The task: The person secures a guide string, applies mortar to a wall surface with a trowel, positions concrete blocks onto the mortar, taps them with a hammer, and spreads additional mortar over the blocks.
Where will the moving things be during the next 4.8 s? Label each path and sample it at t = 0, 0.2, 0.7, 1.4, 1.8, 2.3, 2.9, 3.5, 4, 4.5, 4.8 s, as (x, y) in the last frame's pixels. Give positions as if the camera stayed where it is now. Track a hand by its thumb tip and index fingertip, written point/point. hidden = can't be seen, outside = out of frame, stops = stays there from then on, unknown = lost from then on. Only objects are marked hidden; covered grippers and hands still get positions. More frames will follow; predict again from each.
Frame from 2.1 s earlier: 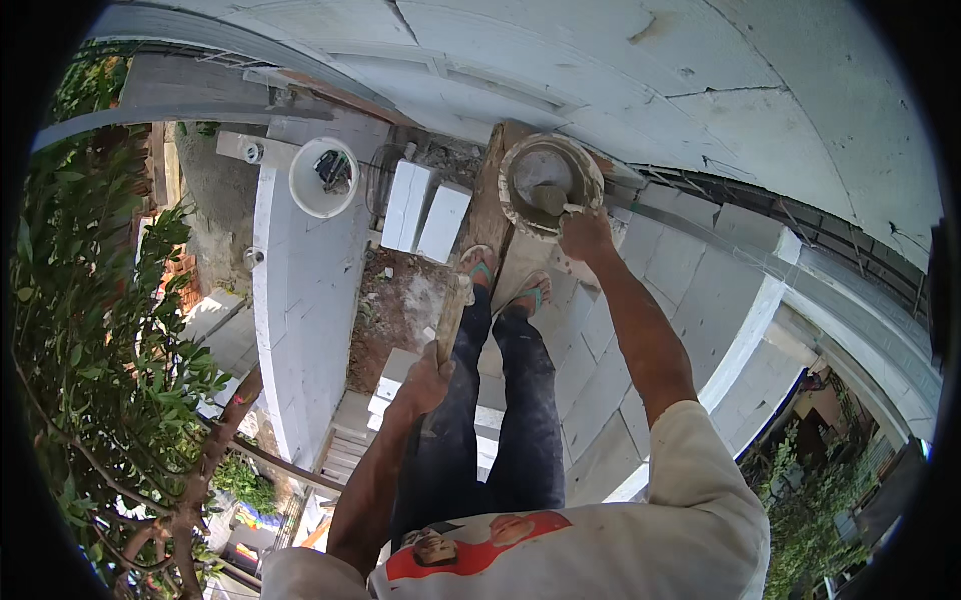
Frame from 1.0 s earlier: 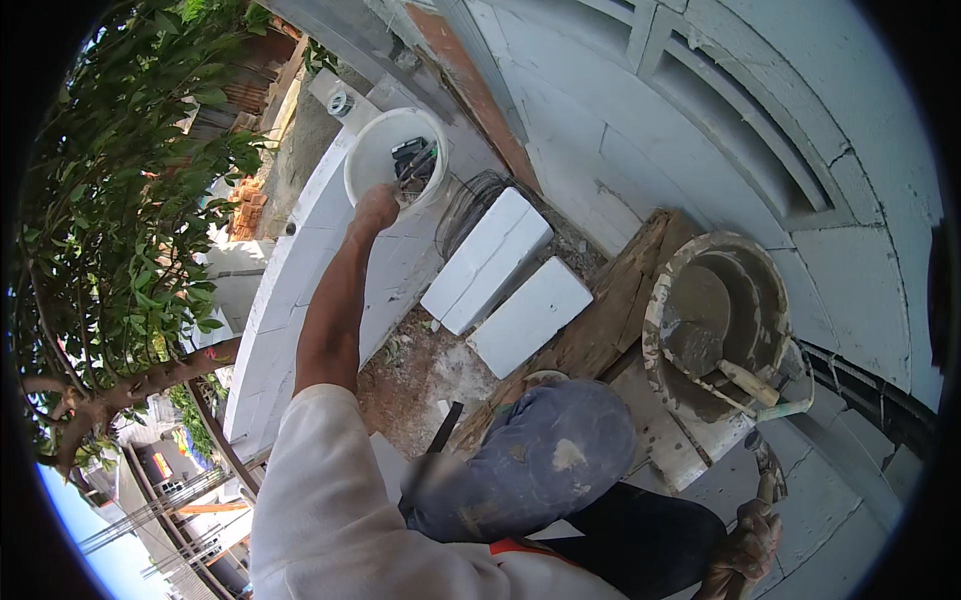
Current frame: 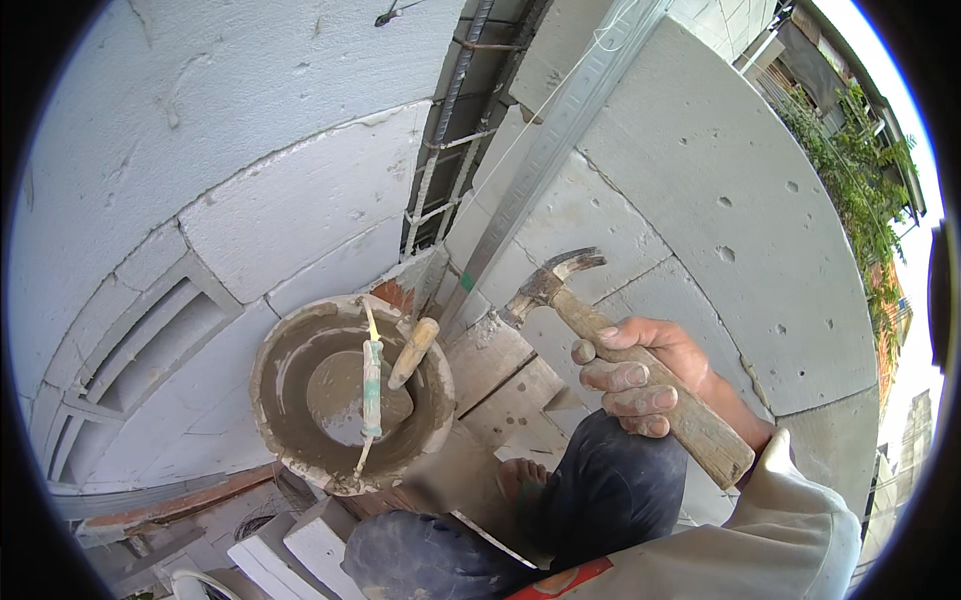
claw hammer with wooden handle: (619, 351) (618, 354) (637, 328) (789, 265) (777, 242) (743, 202) (686, 116) (696, 85) (687, 94) (692, 119) (665, 337)
metal nail: hidden hidden hidden (647, 81) (635, 50) (631, 38) (627, 38) (624, 38) (619, 32) (606, 23) hidden
left hand: (232, 597)/(223, 596) (228, 596)/(219, 597) outside (663, 75)/(636, 68) (636, 44)/(628, 38) (626, 33)/(619, 24) (627, 24)/(623, 21) (623, 21)/(615, 15) (623, 25)/(614, 20) (617, 21)/(602, 10) (595, 74)/(572, 51)
right hand: (613, 329)/(596, 350) (601, 329)/(593, 348) (635, 324)/(616, 345) (779, 348)/(766, 293) (774, 302)/(759, 256) (780, 241)/(768, 175) (774, 180)/(798, 74) (801, 142)/(791, 25) (756, 109)/(733, 20) (737, 154)/(728, 49) (667, 377)/(640, 310)

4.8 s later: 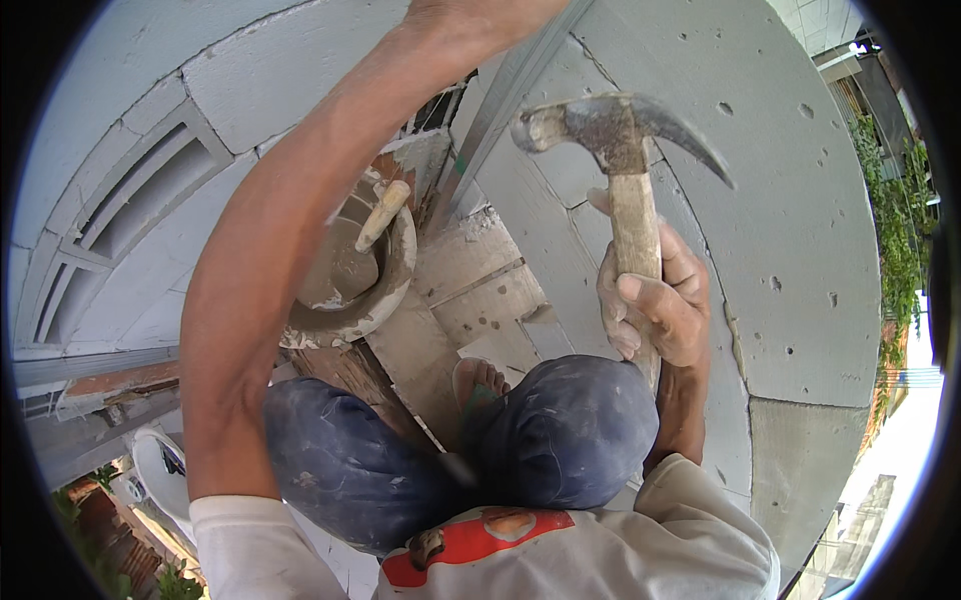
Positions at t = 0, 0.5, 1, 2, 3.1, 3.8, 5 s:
claw hammer with wooden handle: (637, 247) (475, 282) (508, 281) stops
white guide string: outside outside outside outside (554, 22) (585, 1) hidden
left hand: outside (388, 475)/(408, 420) (410, 408)/(396, 398) outside (361, 258)/(309, 217) (398, 301)/(341, 294) unknown
right hand: (622, 283)/(609, 204) (474, 307)/(483, 282) (479, 334)/(466, 356) unknown

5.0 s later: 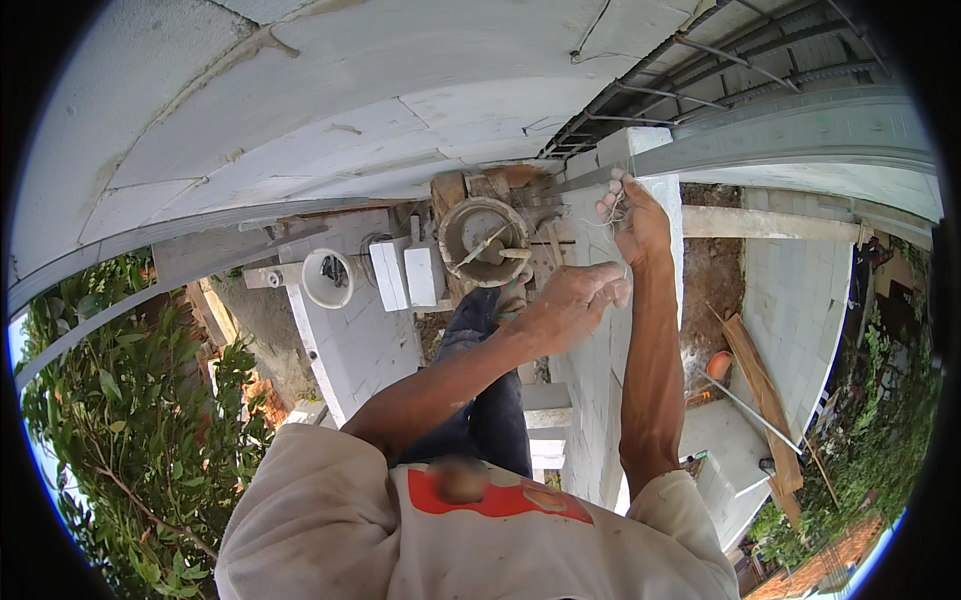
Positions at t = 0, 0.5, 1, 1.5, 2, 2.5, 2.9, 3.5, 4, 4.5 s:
white guide string: (608, 225) (572, 225) (591, 186) (584, 181) (559, 209) (540, 228) (527, 238) (563, 173) (558, 129) (591, 225)
left hand: (626, 288)/(613, 297) (543, 258)/(524, 227) (620, 175)/(615, 184) (598, 131)/(601, 139) (602, 169)/(600, 175) (611, 180)/(616, 195) (601, 193)/(607, 206) (582, 176)/(589, 185) (568, 121)/(573, 128) (579, 180)/(579, 190)
right hand: (630, 178)/(614, 171) (625, 182)/(611, 177) (627, 192)/(613, 183) (641, 203)/(627, 201) (606, 216)/(590, 210) (557, 260)/(551, 253) (512, 300)/(504, 290) (642, 234)/(644, 224) (617, 148)/(608, 138) (648, 252)/(629, 255)

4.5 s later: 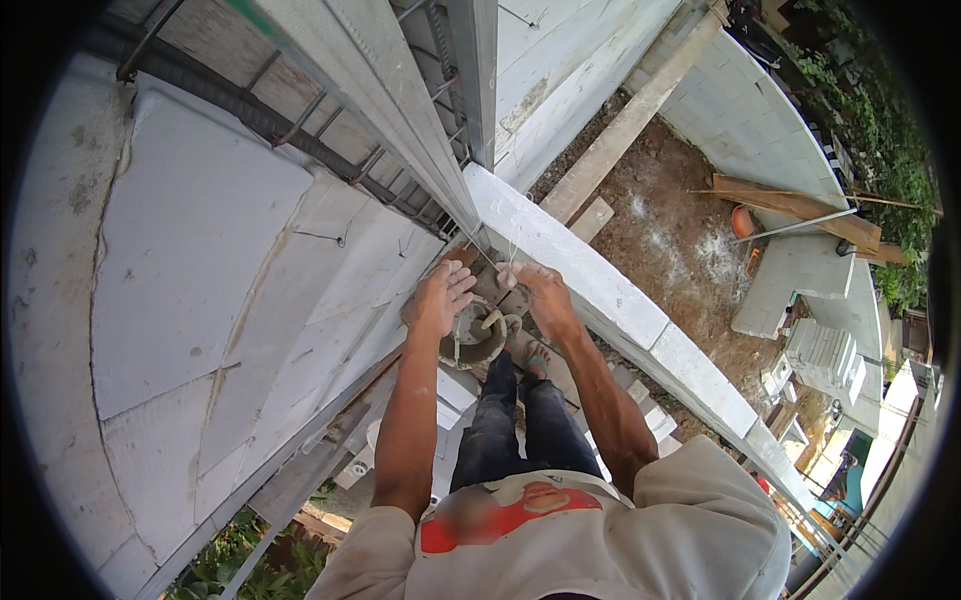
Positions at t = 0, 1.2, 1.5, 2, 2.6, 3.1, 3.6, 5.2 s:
white guide string: (503, 264) (499, 278) (451, 304) (437, 274) (442, 161) (474, 150) (471, 140) (481, 183)
left hand: (446, 263)/(458, 264) (452, 250)/(457, 252) (431, 236)/(439, 240) (388, 219)/(399, 204) (363, 200)/(372, 180) (392, 227)/(397, 197) (415, 244)/(427, 217) (442, 244)/(448, 213)
right hand: (517, 266)/(509, 280) (520, 294)/(514, 302) (489, 329)/(483, 329) (538, 353)/(533, 345) (564, 376)/(564, 343) (509, 167)/(508, 153) (498, 142)/(505, 139) (540, 210)/(545, 210)

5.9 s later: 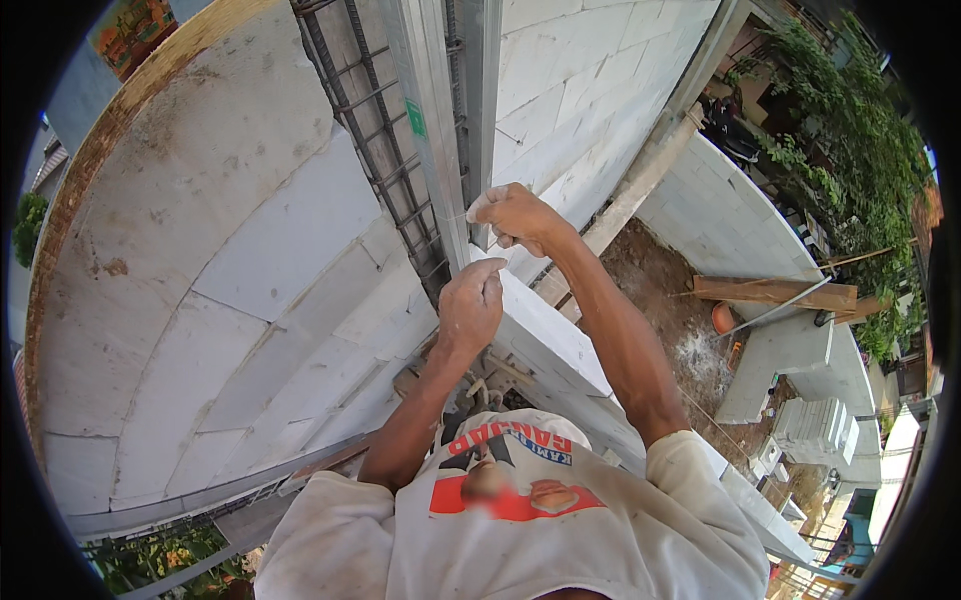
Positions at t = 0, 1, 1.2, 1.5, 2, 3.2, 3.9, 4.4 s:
white guide string: (468, 232) (464, 205) (463, 208) (462, 208) (466, 266) (462, 221) (449, 216) (444, 234)
left hand: (492, 277)/(499, 261) (400, 207)/(408, 211) (399, 230)/(406, 235) (410, 272)/(418, 280) (462, 328)/(471, 341) (455, 235)/(468, 230) (450, 242)/(434, 246) (442, 247)/(453, 251)
right hand: (477, 219)/(480, 226) (491, 206)/(497, 212) (490, 270)/(487, 281) (488, 233)/(481, 241) (477, 257)/(472, 256) (471, 250)/(469, 254) (442, 227)/(442, 231) (448, 228)/(440, 234)

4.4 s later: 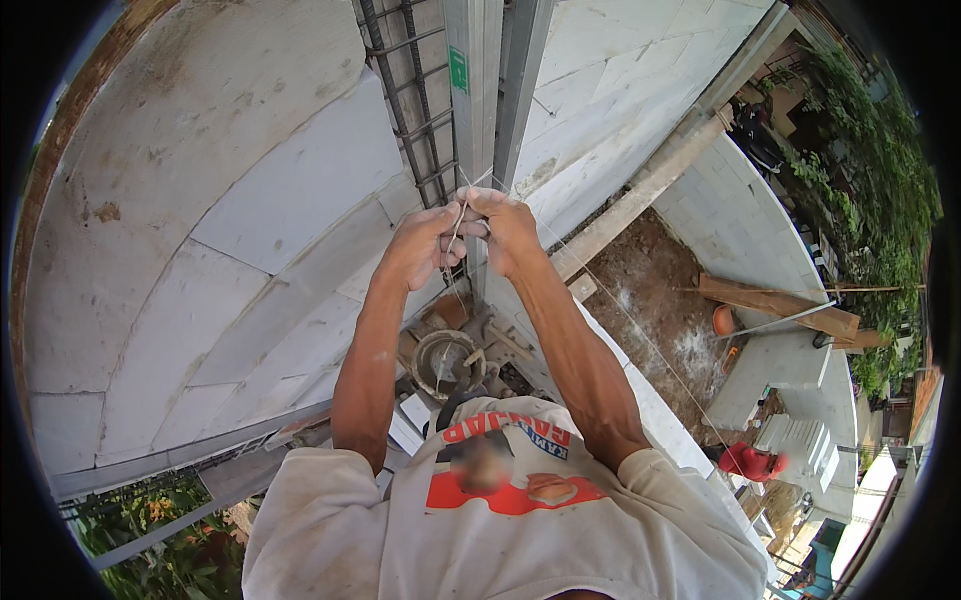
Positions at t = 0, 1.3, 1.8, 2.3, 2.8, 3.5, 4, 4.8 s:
white guide string: (466, 198) (473, 189) (480, 185) (488, 179) (486, 180) (487, 181) (475, 179) (474, 184)
left hand: (462, 211)/(473, 217) (455, 189)/(467, 194) (478, 192)/(482, 193) (478, 185)/(479, 187) (474, 194)/(486, 192) (476, 174)/(477, 184) (439, 197)/(447, 208) (476, 362)/(467, 363)
right hand: (471, 192)/(461, 197) (480, 193)/(465, 199) (482, 210)/(476, 216) (489, 198)/(488, 201) (491, 195)/(487, 207) (488, 198)/(491, 195) (487, 178)/(485, 196) (478, 234)/(504, 220)

